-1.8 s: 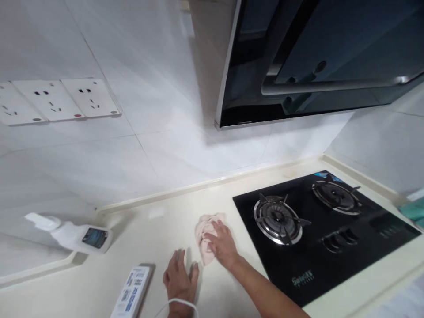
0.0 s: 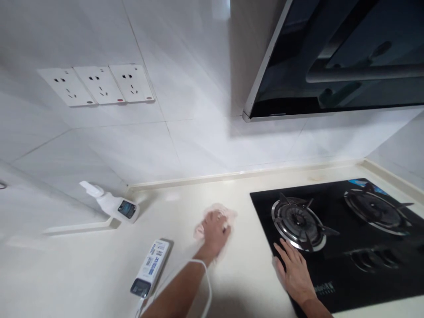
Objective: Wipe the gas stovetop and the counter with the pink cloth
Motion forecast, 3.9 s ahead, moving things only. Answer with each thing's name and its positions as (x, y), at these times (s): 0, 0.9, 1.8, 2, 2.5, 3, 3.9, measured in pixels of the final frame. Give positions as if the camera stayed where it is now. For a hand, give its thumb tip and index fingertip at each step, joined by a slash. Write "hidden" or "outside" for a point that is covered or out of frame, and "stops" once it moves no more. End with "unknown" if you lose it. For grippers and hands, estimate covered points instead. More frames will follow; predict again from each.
pink cloth: (215, 225) (203, 220) (256, 204) (256, 234) (249, 234) (234, 230) (195, 242)
left hand: (227, 228)/(227, 220) (213, 221)/(212, 212) (264, 213)/(266, 203) (262, 257)/(267, 246) (253, 238)/(255, 227) (242, 246)/(245, 234) (201, 240)/(197, 228)
right hand: (276, 259)/(274, 245) (275, 256)/(272, 243) (278, 253)/(273, 241) (283, 253)/(280, 241) (287, 255)/(280, 252) (282, 251)/(280, 246) (284, 254)/(280, 247)

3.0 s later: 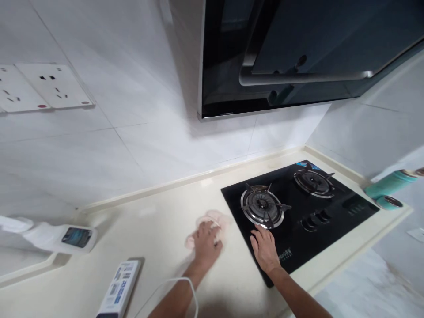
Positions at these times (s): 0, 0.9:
pink cloth: (208, 230) (169, 254)
left hand: (217, 243)/(219, 230) (175, 250)/(170, 238)

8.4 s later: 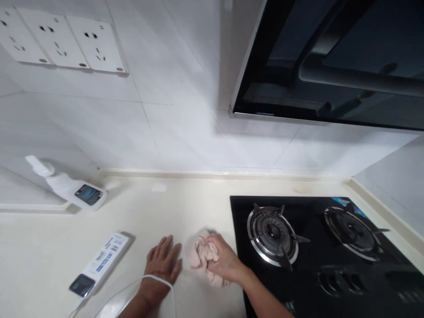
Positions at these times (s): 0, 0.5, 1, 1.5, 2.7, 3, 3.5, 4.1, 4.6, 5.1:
pink cloth: (207, 257) (216, 207) (215, 221) (214, 229) (228, 286) (221, 230) (161, 234) (187, 240) (179, 277) (213, 307)
left hand: (176, 259)/(179, 247) (176, 259)/(177, 244) (173, 257)/(177, 245) (174, 257)/(177, 244) (163, 286)/(172, 270) (140, 314)/(145, 290) outside/(127, 290) outside/(124, 295) outside/(125, 298) outside/(127, 302)
right hand: (211, 262)/(203, 243) (199, 221)/(204, 207) (205, 243)/(206, 227) (196, 252)/(199, 234) (207, 293)/(213, 273) (206, 232)/(211, 217) (139, 256)/(143, 238) (177, 252)/(179, 237) (162, 301)/(164, 277) unknown

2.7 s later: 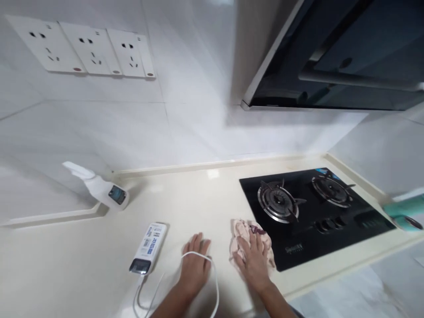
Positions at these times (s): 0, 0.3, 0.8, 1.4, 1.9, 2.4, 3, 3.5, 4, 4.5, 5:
pink cloth: (252, 244) (238, 207) (190, 218) (213, 216) (215, 244) (245, 257) (287, 275) (214, 297) (186, 301) (180, 309) outside
left hand: (203, 256)/(207, 242) (190, 278)/(190, 259) (185, 281)/(179, 260) (179, 285)/(176, 265) (180, 289)/(177, 267) (179, 286)/(181, 269) (185, 288)/(189, 275) (184, 293)/(188, 278) outside/(187, 292) outside/(182, 313) outside
right hand: (238, 253)/(239, 239) (225, 210)/(226, 198) (177, 236)/(175, 223) (209, 227)/(206, 217) (206, 265)/(201, 248) unknown

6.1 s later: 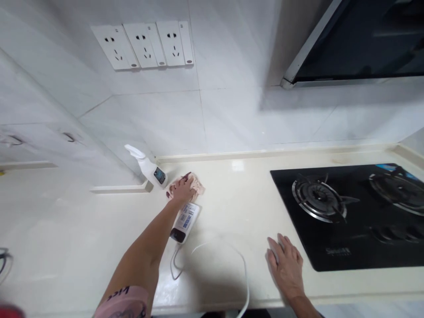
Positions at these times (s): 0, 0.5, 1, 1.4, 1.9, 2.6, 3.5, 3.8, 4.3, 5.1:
pink cloth: (186, 187) (223, 205) (241, 238) (240, 239) (240, 239) (240, 239) (240, 239) (240, 239) (240, 239) (234, 237)
white power bank with cable: (185, 222) (196, 231) (194, 235) (194, 235) (194, 235) (193, 234) (173, 230) (167, 229) (174, 229) (173, 231)
left hand: (195, 190)/(191, 181) (234, 216)/(235, 200) (241, 256)/(245, 235) (137, 277)/(140, 268) (186, 302)/(191, 293) (211, 240)/(213, 229) unknown
right hand: (271, 251)/(269, 240) (271, 251)/(269, 240) (272, 253)/(270, 241) (271, 253)/(270, 242) (272, 255)/(270, 242) (272, 254)/(271, 242) (271, 253)/(270, 241) (271, 254)/(270, 242) (271, 253)/(271, 242) (222, 260)/(211, 245)

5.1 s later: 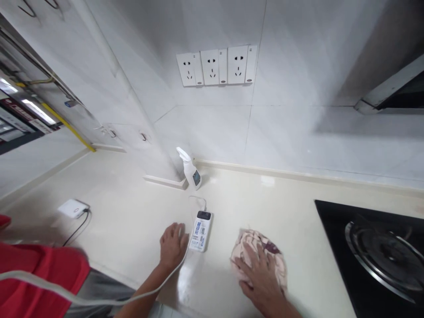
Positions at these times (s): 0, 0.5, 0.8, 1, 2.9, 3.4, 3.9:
pink cloth: (260, 261) (245, 216) (297, 217) (308, 223) hidden (294, 249) (291, 237)
right hand: (243, 280)/(234, 259) (231, 224)/(228, 214) (283, 214)/(283, 206) (297, 223)/(297, 213) unknown

